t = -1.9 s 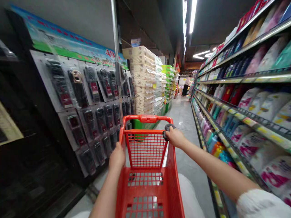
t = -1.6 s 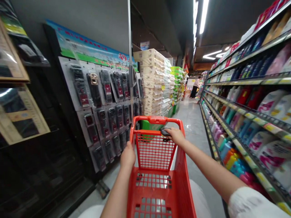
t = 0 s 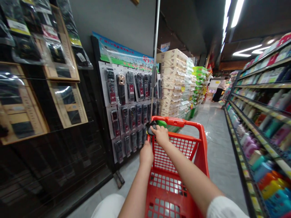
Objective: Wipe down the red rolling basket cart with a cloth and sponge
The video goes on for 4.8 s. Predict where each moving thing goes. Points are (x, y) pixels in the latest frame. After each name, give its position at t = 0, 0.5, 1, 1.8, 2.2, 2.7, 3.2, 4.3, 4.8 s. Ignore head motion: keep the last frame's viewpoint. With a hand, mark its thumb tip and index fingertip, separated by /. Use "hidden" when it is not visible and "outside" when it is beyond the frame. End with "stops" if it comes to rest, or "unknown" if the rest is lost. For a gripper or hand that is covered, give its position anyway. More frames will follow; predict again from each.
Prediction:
red plastic basket cart: (172, 173) (171, 173) (172, 169) (172, 167) (171, 168) (170, 167) (167, 168) (168, 170) (168, 173)
gray cloth with yellow sponge: (152, 128) (150, 133) (150, 127) (152, 119) (175, 121) (186, 118) (192, 136) (146, 131) (146, 142)
left hand: (149, 146)/(149, 145) (149, 145)/(149, 144) (150, 144)/(149, 144) (149, 146)/(148, 144) (148, 145)/(148, 144) (148, 144)/(148, 143) (145, 144)/(144, 143) (145, 142)/(146, 138) (133, 141)/(144, 142)

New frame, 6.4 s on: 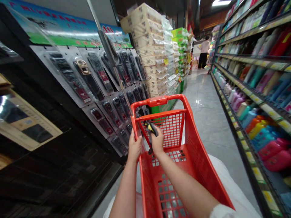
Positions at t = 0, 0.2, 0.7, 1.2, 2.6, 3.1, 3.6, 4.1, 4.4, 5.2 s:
red plastic basket cart: (169, 153) (164, 154) (166, 153) (166, 153) (166, 153) (163, 154) (163, 154) (163, 154) (164, 156) (166, 157)
gray cloth with yellow sponge: (152, 130) (177, 122) (152, 125) (155, 124) (164, 128) (175, 121) (175, 147) (148, 155) (176, 147) (159, 169)
right hand: (153, 133)/(152, 126) (177, 125)/(185, 120) (155, 131)/(150, 130) (157, 133)/(151, 123) (166, 130)/(165, 131) (176, 126)/(174, 118) (177, 148)/(175, 146) (149, 157)/(148, 157) (175, 150)/(175, 150) (158, 182)/(152, 172)

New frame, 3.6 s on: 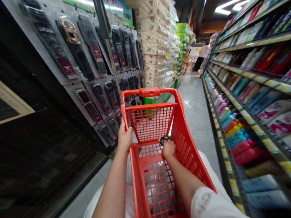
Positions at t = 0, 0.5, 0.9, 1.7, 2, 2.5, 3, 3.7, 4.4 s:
red plastic basket cart: (156, 146) (156, 145) (157, 147) (159, 149) (159, 150) (158, 147) (159, 149) stops
gray cloth with yellow sponge: (165, 140) (138, 147) (166, 141) (147, 161) (166, 147) (164, 144) (167, 149) (137, 147) (131, 123)
right hand: (167, 142)/(165, 140) (139, 149)/(137, 149) (165, 143)/(165, 144) (145, 173)/(140, 163) (165, 155)/(163, 147) (164, 148)/(164, 142) (160, 158)/(161, 149) (137, 153)/(130, 140) (133, 129)/(126, 122)

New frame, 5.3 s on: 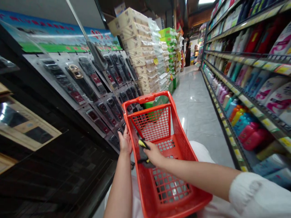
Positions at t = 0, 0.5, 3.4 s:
gray cloth with yellow sponge: (144, 153) (145, 164) (139, 155)
left hand: (118, 131)/(128, 123) (124, 128)/(127, 123) unknown
right hand: (142, 152)/(135, 143) (142, 164)/(137, 159) (146, 161)/(134, 160)

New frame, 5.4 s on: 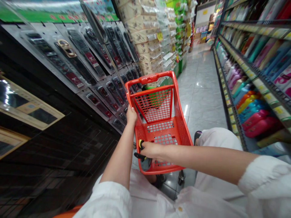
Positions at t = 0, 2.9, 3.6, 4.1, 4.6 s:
gray cloth with yellow sponge: (143, 153) (180, 128) (175, 96) (171, 106) (176, 129)
left hand: (135, 106)/(133, 102) (137, 111)/(132, 103) (134, 111)/(129, 104) (136, 114)/(129, 107) (137, 114)/(129, 105)
right hand: (141, 158)/(139, 156) (183, 130)/(186, 130) (182, 100)/(174, 100) (171, 112)/(172, 112) (174, 143)/(173, 138)

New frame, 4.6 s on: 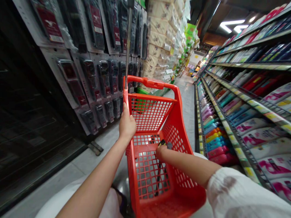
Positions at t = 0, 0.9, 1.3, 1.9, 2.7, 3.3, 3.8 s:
red plastic basket cart: (154, 142) (154, 142) (152, 142) (152, 141) (147, 140) (146, 139) (149, 139)
gray cloth with yellow sponge: (164, 146) (172, 149) (161, 144) (150, 139) (155, 100) (138, 93) (151, 96)
left hand: (132, 116)/(126, 102) (131, 116)/(125, 102) (129, 117)/(123, 102) (129, 117)/(124, 102) (127, 117)/(120, 101) (125, 117)/(119, 101) (128, 117)/(122, 102)
right hand: (158, 162)/(156, 156) (176, 154)/(175, 155) unknown

